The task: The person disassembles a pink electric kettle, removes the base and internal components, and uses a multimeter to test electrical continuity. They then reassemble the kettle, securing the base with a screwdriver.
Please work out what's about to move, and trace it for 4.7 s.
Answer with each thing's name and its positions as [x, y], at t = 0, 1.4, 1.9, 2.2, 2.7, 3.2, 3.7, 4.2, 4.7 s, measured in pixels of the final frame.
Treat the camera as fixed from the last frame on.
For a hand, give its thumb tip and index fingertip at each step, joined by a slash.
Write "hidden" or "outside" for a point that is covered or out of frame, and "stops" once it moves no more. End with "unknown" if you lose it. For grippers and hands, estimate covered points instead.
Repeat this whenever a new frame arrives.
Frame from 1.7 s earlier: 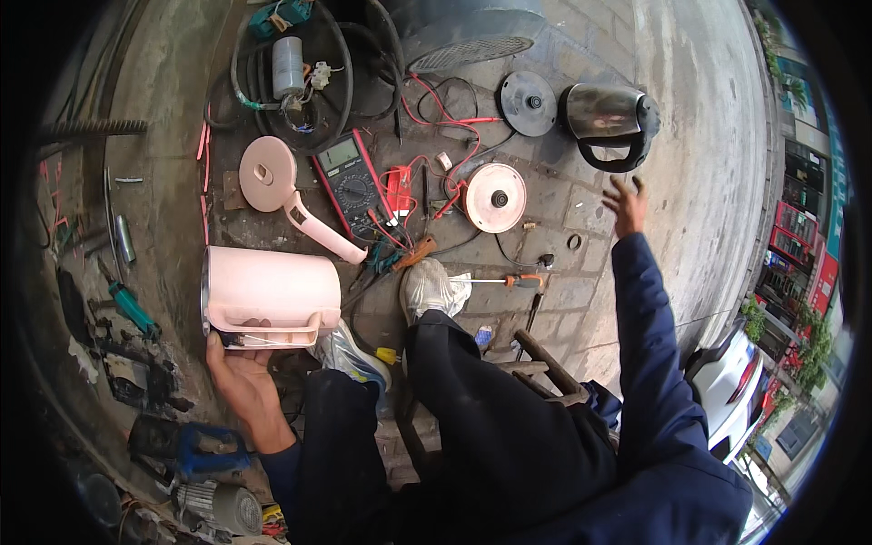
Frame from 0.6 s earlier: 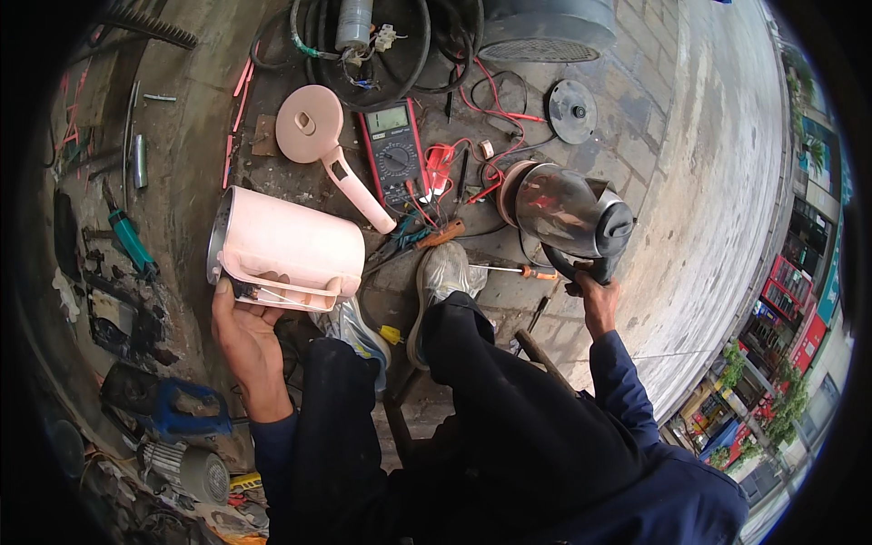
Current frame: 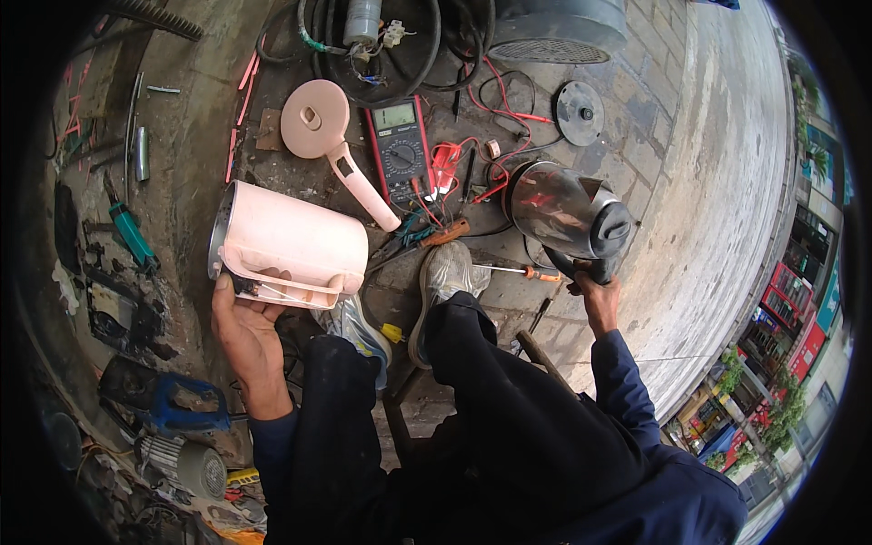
pink electric kettle body: [292, 241] [289, 242] [289, 241] [288, 242] [288, 240] [289, 243] [290, 244] [276, 241] [274, 243]
steel kettle with black handle: [568, 214] [569, 222] [570, 221] [570, 222] [580, 218] [636, 203] [630, 190] [624, 193] [624, 193]
left hand: [218, 279]/[242, 254] [220, 280]/[244, 255] [219, 280]/[241, 254] [218, 279]/[240, 253] [218, 279]/[241, 254] [214, 281]/[238, 256] [212, 278]/[238, 254] [197, 282]/[222, 258] [200, 315]/[212, 297]
right hand: [580, 272]/[578, 265] [576, 278]/[577, 272] [579, 276]/[580, 271] [578, 276]/[579, 271] [596, 276]/[594, 271] [635, 243]/[631, 246] [622, 227]/[621, 228] [439, 266]/[431, 259] [360, 253]/[346, 204]

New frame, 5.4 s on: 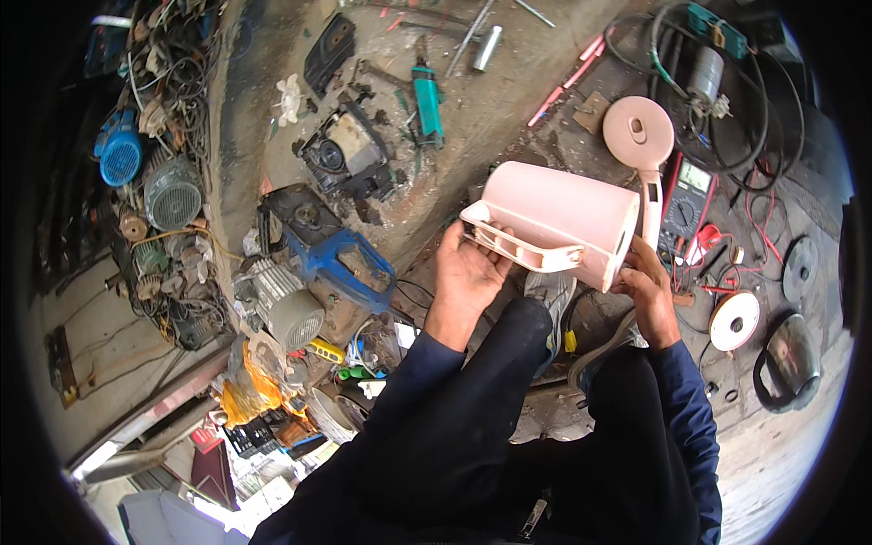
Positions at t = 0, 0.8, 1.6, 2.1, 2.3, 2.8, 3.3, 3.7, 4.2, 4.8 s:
pink electric kettle body: [559, 223] [564, 227] [576, 217] [558, 229] [566, 225] [596, 214] [600, 217] [579, 205] [581, 207] [598, 215]
orange and black screwdriver: [694, 372] [694, 372] [694, 372] [694, 372] [694, 372] [694, 372] [694, 372] [694, 372] [695, 380] [755, 359]
left hand: [454, 221]/[487, 216] [461, 222]/[495, 216] [494, 217]/[514, 208] [464, 226]/[480, 226] [500, 248]/[476, 207] [576, 271]/[541, 186] [567, 270]/[541, 189] [551, 248]/[520, 174] [553, 252]/[522, 177] [572, 264]/[539, 183]
right hand: [629, 273]/[624, 236] [645, 246]/[615, 243] [635, 234]/[634, 229] [614, 243]/[619, 234] [618, 241]/[622, 235] [648, 231]/[646, 230] [711, 354]/[699, 366] [680, 407]/[680, 411] [695, 385]/[690, 390] [779, 380]/[781, 360]

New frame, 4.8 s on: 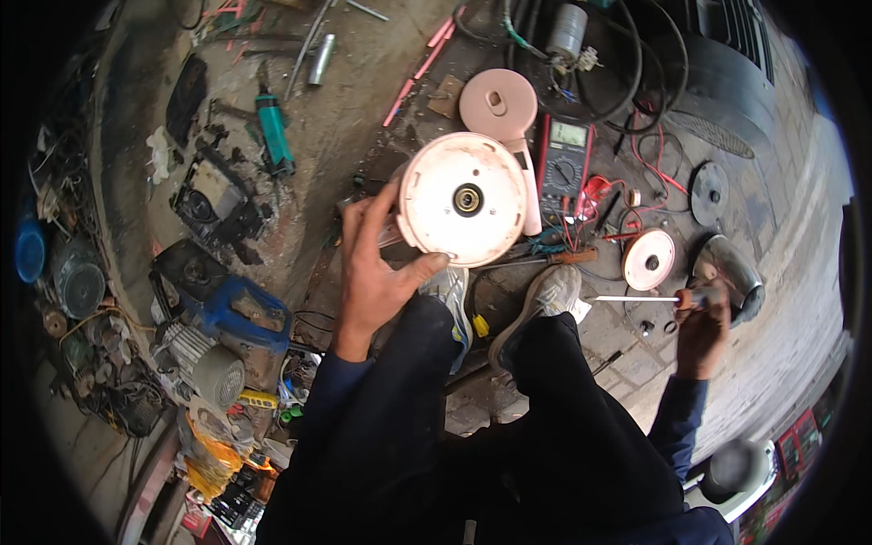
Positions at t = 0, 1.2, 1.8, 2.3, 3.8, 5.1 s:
orange and black screwdriver: [677, 298] [618, 215] [610, 241] [637, 258] [582, 239] [635, 251]
left hand: [445, 257]/[393, 184] [459, 261]/[410, 179] [451, 256]/[398, 182] [453, 261]/[406, 187] [452, 248]/[411, 177] [462, 257]/[419, 183]
right hand: [716, 302]/[712, 283] [671, 250]/[725, 206] [624, 298]/[658, 248] [614, 304]/[655, 268] [643, 285]/[673, 253] [650, 293]/[692, 231]

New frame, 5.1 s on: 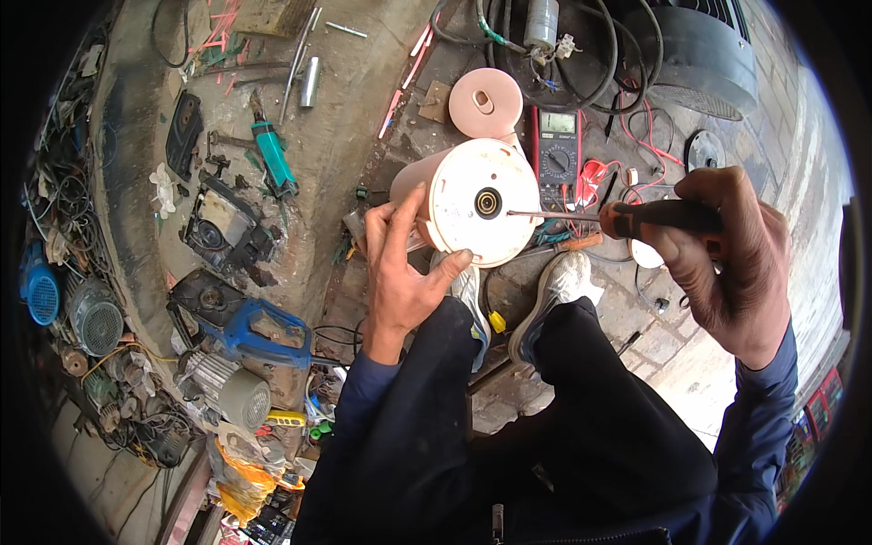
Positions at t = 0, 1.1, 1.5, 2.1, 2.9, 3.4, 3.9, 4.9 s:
pink electric kettle body: [469, 202] [463, 202] [462, 203] [463, 201] [465, 202] [466, 201] [465, 201] [412, 197]
orange and black screwdriver: [613, 219] [599, 237] [595, 234] [608, 221] [616, 214] [606, 213] [636, 223] [645, 203]
left hand: [467, 254]/[418, 188] [473, 255]/[422, 191] [473, 255]/[422, 193] [467, 256]/[413, 193] [467, 258]/[419, 193] [469, 257]/[419, 191] [466, 256]/[416, 191] [390, 241]/[348, 195]
right hand: [645, 262]/[681, 197] [653, 263]/[654, 238] [641, 269]/[639, 227] [669, 253]/[659, 213] [678, 237]/[674, 191] [665, 238]/[677, 189] [710, 216]/[722, 196] [707, 166]/[698, 162]

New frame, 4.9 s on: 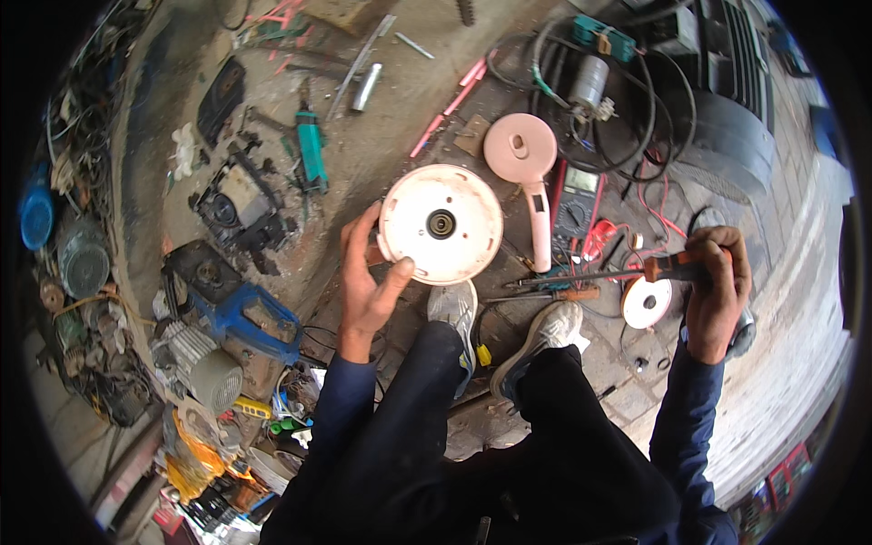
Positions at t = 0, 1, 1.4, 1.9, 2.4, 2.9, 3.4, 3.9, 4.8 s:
orange and black screwdriver: [650, 270] [610, 221] [512, 206] [495, 210] [498, 209] [368, 256] [318, 286] [282, 313] [377, 250]
left hand: [412, 261]/[377, 206] [363, 266]/[374, 265] [389, 233]/[383, 223] [412, 234]/[396, 220] [412, 232]/[398, 221] [402, 230]/[392, 218] stops
right hand: [711, 246]/[704, 241] [699, 185]/[692, 187] [596, 163]/[599, 159] [582, 164]/[578, 168] [584, 164]/[580, 165] [405, 277]/[432, 224] [313, 269]/[366, 251] [272, 318]/[303, 273] [413, 261]/[400, 202]

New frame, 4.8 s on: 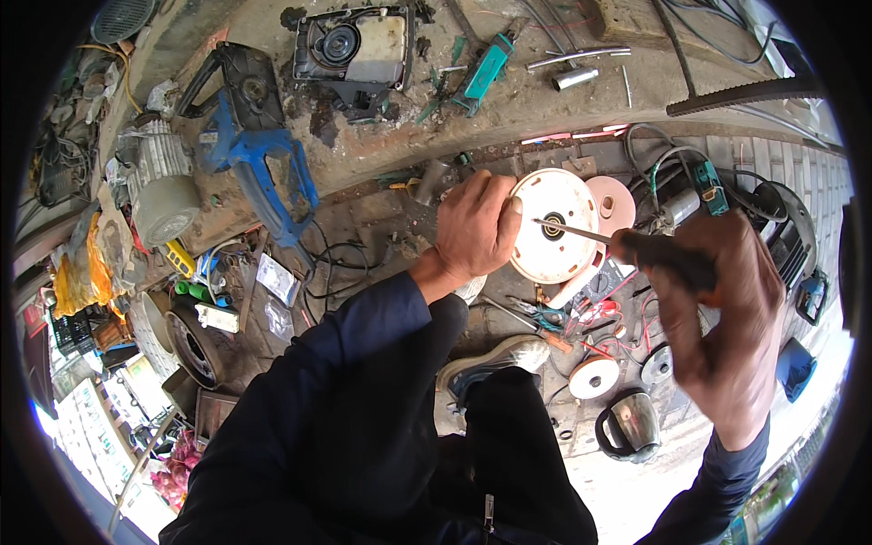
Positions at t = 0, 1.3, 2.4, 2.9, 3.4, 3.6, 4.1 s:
orange and black screwdriver: [623, 245] [620, 243] hidden hidden hidden [625, 258] [673, 274]
left hand: [519, 201]/[513, 189] [533, 227]/[541, 216] [553, 231]/[542, 218] [560, 232]/[553, 211] [548, 231]/[544, 213] [540, 234]/[536, 223] [541, 227]/[532, 222]
right hand: [659, 281]/[686, 244] [681, 274]/[671, 230] unknown

